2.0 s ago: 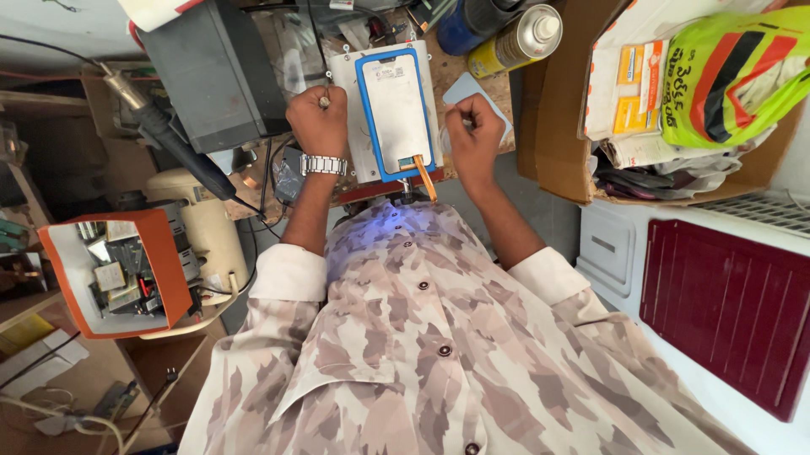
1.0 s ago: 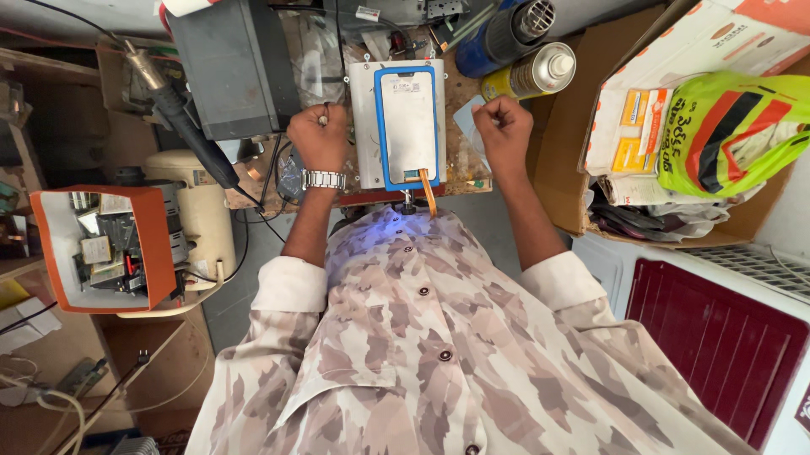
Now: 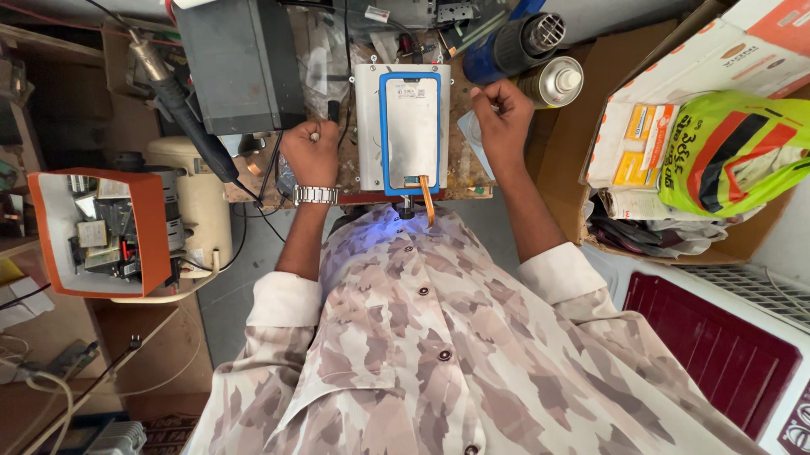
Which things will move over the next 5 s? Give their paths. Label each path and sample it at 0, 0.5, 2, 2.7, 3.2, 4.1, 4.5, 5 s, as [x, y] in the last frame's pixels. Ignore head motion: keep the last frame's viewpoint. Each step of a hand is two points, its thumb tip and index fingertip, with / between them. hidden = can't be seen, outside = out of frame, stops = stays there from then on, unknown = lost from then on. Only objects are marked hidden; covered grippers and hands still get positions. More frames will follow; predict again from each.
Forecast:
thin cutting wire with small metal handle: [314, 136] [317, 145] [315, 165] [303, 120] [313, 93] [349, 80] [344, 92] [332, 105]
left hand: [326, 123]/[322, 140] [327, 133]/[322, 153] [323, 150]/[326, 166] [314, 102]/[314, 127] [329, 75]/[319, 101] [364, 73]/[349, 90] [359, 84]/[346, 102] [346, 96]/[334, 114]
right hand: [476, 91]/[483, 108] [469, 94]/[479, 111] [449, 110]/[465, 123] [452, 131]/[465, 147] [455, 141]/[466, 157] [466, 156]/[474, 173] [468, 142]/[474, 159] [471, 125]/[477, 142]

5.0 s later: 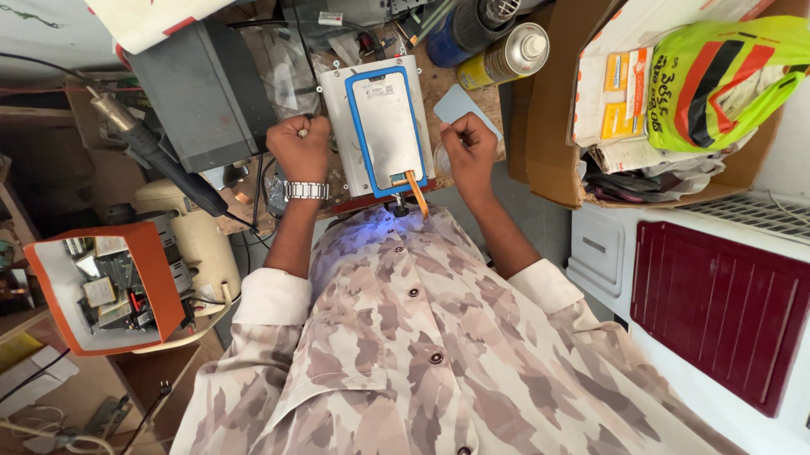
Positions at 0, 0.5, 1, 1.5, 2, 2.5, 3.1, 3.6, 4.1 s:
thin cutting wire with small metal handle: [302, 133] [290, 145] [281, 160] hidden hidden hidden hidden hidden hidden
left hand: [316, 120]/[307, 141] [303, 132]/[296, 152] [294, 143]/[293, 162] [211, 154]/[252, 180] [208, 162]/[247, 191] [257, 179]/[255, 215] [260, 201]/[262, 234] [266, 213]/[267, 240] [267, 226]/[268, 255]
right hand: [444, 125]/[453, 141] [444, 113]/[454, 128] [436, 104]/[448, 120] [433, 112]/[444, 126] [429, 116]/[439, 129] [421, 108]/[434, 123] [419, 96]/[433, 112] [419, 94]/[435, 111] [413, 84]/[428, 100]

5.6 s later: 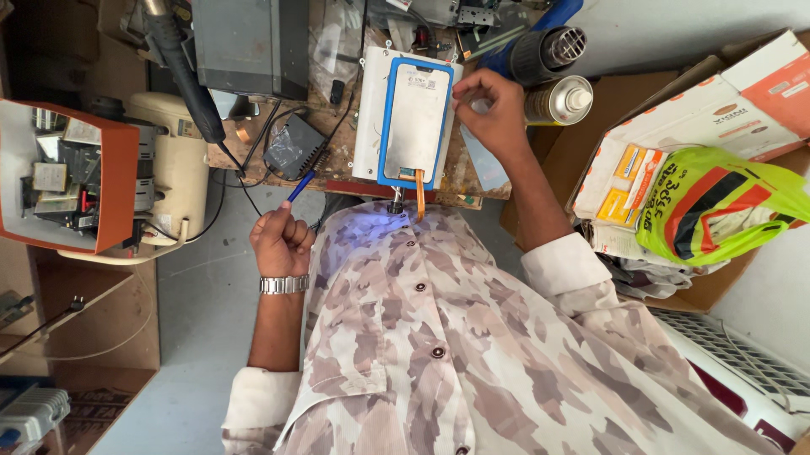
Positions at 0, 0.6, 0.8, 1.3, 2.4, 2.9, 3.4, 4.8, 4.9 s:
left hand: [282, 203]/[273, 237] [283, 211]/[276, 243] [283, 215]/[275, 247] [290, 223]/[281, 257] [294, 242]/[284, 274] [241, 195]/[237, 231] [217, 129]/[214, 167] [209, 32]/[202, 78] [215, 31]/[206, 76]
right hand: [454, 101]/[458, 90] [451, 107]/[463, 89] [450, 109]/[462, 89] [458, 103]/[459, 74] [456, 95]/[460, 86] [459, 98]/[463, 112] [465, 100]/[464, 115] [463, 126]/[463, 139] [462, 128]/[464, 141]

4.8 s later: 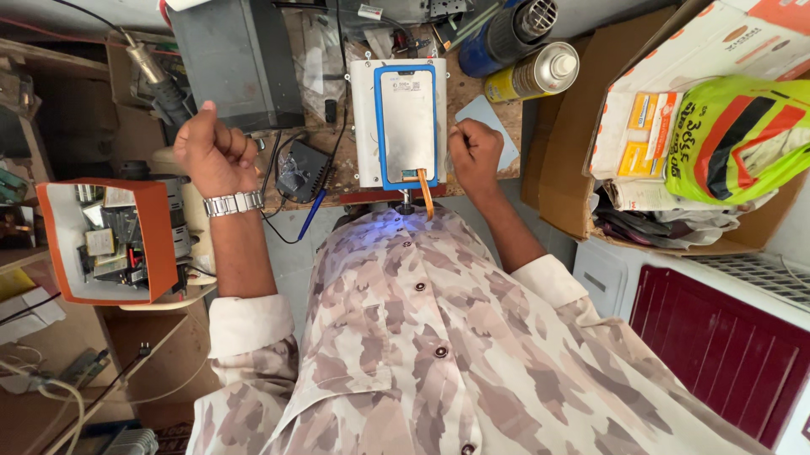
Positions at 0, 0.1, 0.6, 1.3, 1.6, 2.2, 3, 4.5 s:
left hand: [202, 105]/[206, 147] [207, 103]/[209, 144] [226, 88]/[222, 130] [248, 76]/[243, 118] [263, 75]/[254, 116] [288, 73]/[277, 112] [305, 65]/[288, 106] [328, 63]/[311, 97]
right hand: [456, 129]/[459, 141] [455, 131]/[460, 143] [461, 138]/[463, 148] [474, 147]/[473, 156] [478, 150]/[479, 161] [485, 158]/[484, 168] [487, 172]/[486, 181] [491, 190]/[492, 198]

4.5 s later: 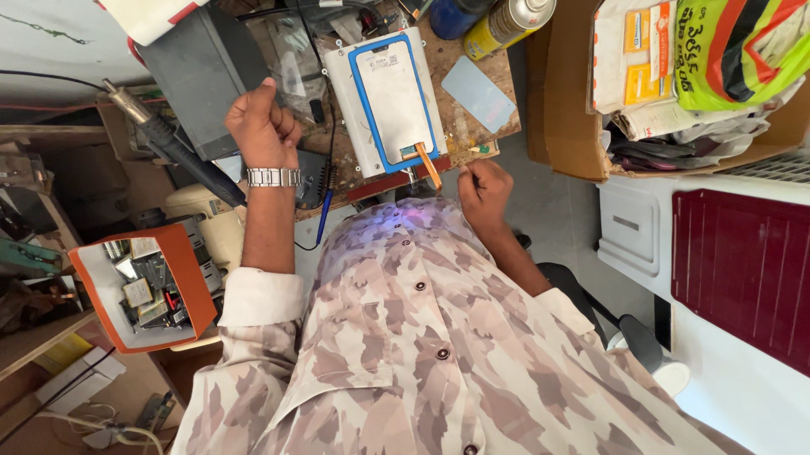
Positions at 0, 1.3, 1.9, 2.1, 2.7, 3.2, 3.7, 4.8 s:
left hand: [266, 81]/[259, 119] [310, 125]/[305, 149] [314, 141]/[307, 165] [319, 145]/[311, 170] [317, 153]/[312, 179] [299, 240]/[297, 257] [304, 190]/[313, 199] [295, 88]/[299, 93]
right hand: [464, 168]/[467, 175] [476, 162]/[475, 172] [481, 147]/[481, 159] [482, 143]/[481, 155] [482, 136]/[475, 148] [485, 135]/[480, 147] [467, 156]/[464, 168] [461, 153]/[457, 165]

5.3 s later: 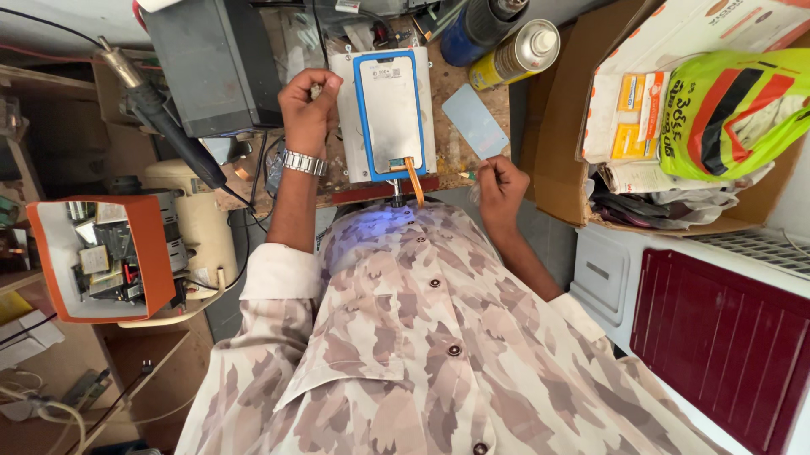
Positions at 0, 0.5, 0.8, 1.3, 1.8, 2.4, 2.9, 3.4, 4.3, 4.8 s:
blue-edged phone display with orange flex cable: [389, 114] [389, 114] [389, 114] [389, 114] [371, 126] [375, 115] [378, 110] [379, 106] [395, 102] [407, 102]
left hand: [337, 81]/[336, 87] [338, 82]/[336, 84] [335, 78]/[335, 81] [313, 81]/[312, 100] [383, 133]/[347, 150] [382, 121]/[346, 139] [383, 113]/[348, 133] [383, 111]/[347, 130] [393, 108]/[358, 126] [404, 109]/[375, 121]
right hand: [485, 161]/[480, 175] [485, 158]/[480, 172] [484, 157]/[480, 172] [502, 135]/[501, 152] [460, 189]/[457, 199] [443, 191]/[448, 203] [445, 193]/[447, 203] [446, 196]/[448, 206] [458, 205]/[459, 214] [468, 215]/[471, 223]

